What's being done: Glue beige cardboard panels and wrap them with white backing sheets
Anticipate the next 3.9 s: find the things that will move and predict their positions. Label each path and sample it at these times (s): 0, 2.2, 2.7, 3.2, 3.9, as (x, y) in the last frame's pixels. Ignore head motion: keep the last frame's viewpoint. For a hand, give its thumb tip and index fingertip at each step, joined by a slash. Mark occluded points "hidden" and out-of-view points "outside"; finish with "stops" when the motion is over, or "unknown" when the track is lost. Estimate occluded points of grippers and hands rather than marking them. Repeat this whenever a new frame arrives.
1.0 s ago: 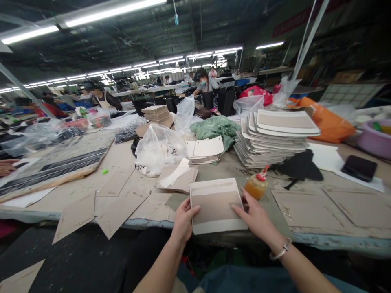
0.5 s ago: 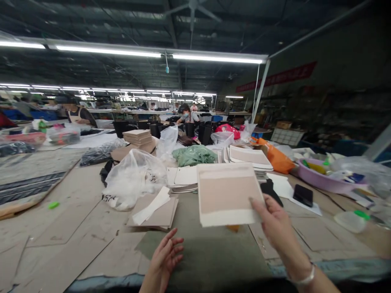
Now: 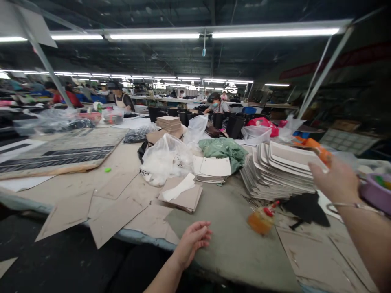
beige cardboard panel: hidden outside outside outside (206, 225)

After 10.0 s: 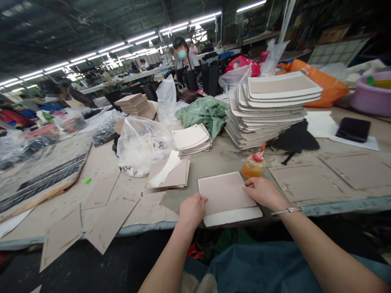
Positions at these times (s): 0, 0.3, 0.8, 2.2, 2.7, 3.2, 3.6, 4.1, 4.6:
glue bottle with red nozzle: (254, 166) (254, 166) (254, 166) (254, 166) (254, 166) (252, 167) (250, 168) (244, 180) (222, 192)
left hand: (204, 199)/(200, 203) (205, 199)/(201, 205) (203, 199)/(201, 205) (206, 198)/(197, 197) (233, 220)/(222, 193) (236, 227)/(231, 205) (234, 223)/(231, 207) (232, 221)/(230, 205) (232, 221)/(231, 203)
right hand: (246, 188)/(245, 187) (246, 188)/(245, 187) (247, 188)/(245, 189) (245, 190)/(234, 186) (251, 183)/(249, 180) (244, 176)/(258, 159) (248, 175)/(252, 164) (246, 185)/(250, 171) (227, 197)/(224, 186)

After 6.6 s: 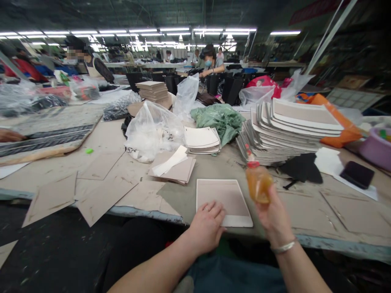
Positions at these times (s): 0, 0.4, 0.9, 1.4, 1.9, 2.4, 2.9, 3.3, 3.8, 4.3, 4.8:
glue bottle with red nozzle: (258, 181) (279, 185) (264, 185) stops
white paper strip: (170, 161) (170, 161) (176, 158) (180, 159) (227, 206) (224, 208) (219, 188) (218, 185) stops
left hand: (228, 230)/(229, 212) (200, 191)/(201, 185) (170, 166)/(170, 165) (175, 167)/(175, 166) (214, 208)/(217, 204) (219, 208)/(219, 206) (204, 184)/(204, 181) (206, 182)/(205, 180) (207, 180)/(206, 174) (217, 218)/(214, 206) (216, 220)/(213, 207)
right hand: (270, 184)/(262, 180) (268, 189)/(270, 180) (254, 190)/(275, 181) (263, 201)/(269, 185) (232, 210)/(224, 190) (231, 206)/(223, 191) (232, 187)/(232, 176) (231, 185)/(231, 175) (232, 185)/(234, 174) (215, 200)/(213, 187) (216, 201)/(213, 187)

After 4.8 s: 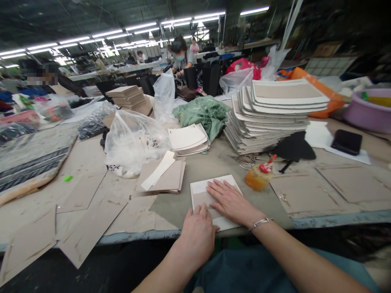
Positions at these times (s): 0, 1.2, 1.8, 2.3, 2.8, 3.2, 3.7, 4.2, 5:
beige cardboard panel: (216, 198) (220, 203) (217, 206) (218, 206) (218, 206) (217, 206) (218, 205) (210, 200) (205, 184)
white backing sheet: (218, 203) (220, 206) (217, 207) (218, 207) (218, 206) (217, 207) (218, 206) (212, 200) (209, 186)
white paper strip: (211, 185) (213, 186) (211, 186) (212, 186) (212, 187) (212, 187) (212, 187) (205, 180) (197, 162)
left hand: (216, 226)/(210, 211) (207, 203)/(195, 186) (193, 189)/(194, 185) (194, 189)/(194, 185) (194, 189)/(194, 185) (194, 189)/(194, 186) (194, 190)/(194, 186) (185, 185)/(186, 181) (175, 182)/(179, 175)
right hand: (212, 204)/(206, 189) (227, 193)/(232, 174) (233, 184)/(229, 175) (234, 181)/(229, 179) (235, 182)/(228, 180) (237, 180)/(229, 180) (237, 179)/(230, 180) (233, 186)/(229, 178) (241, 187)/(239, 171)

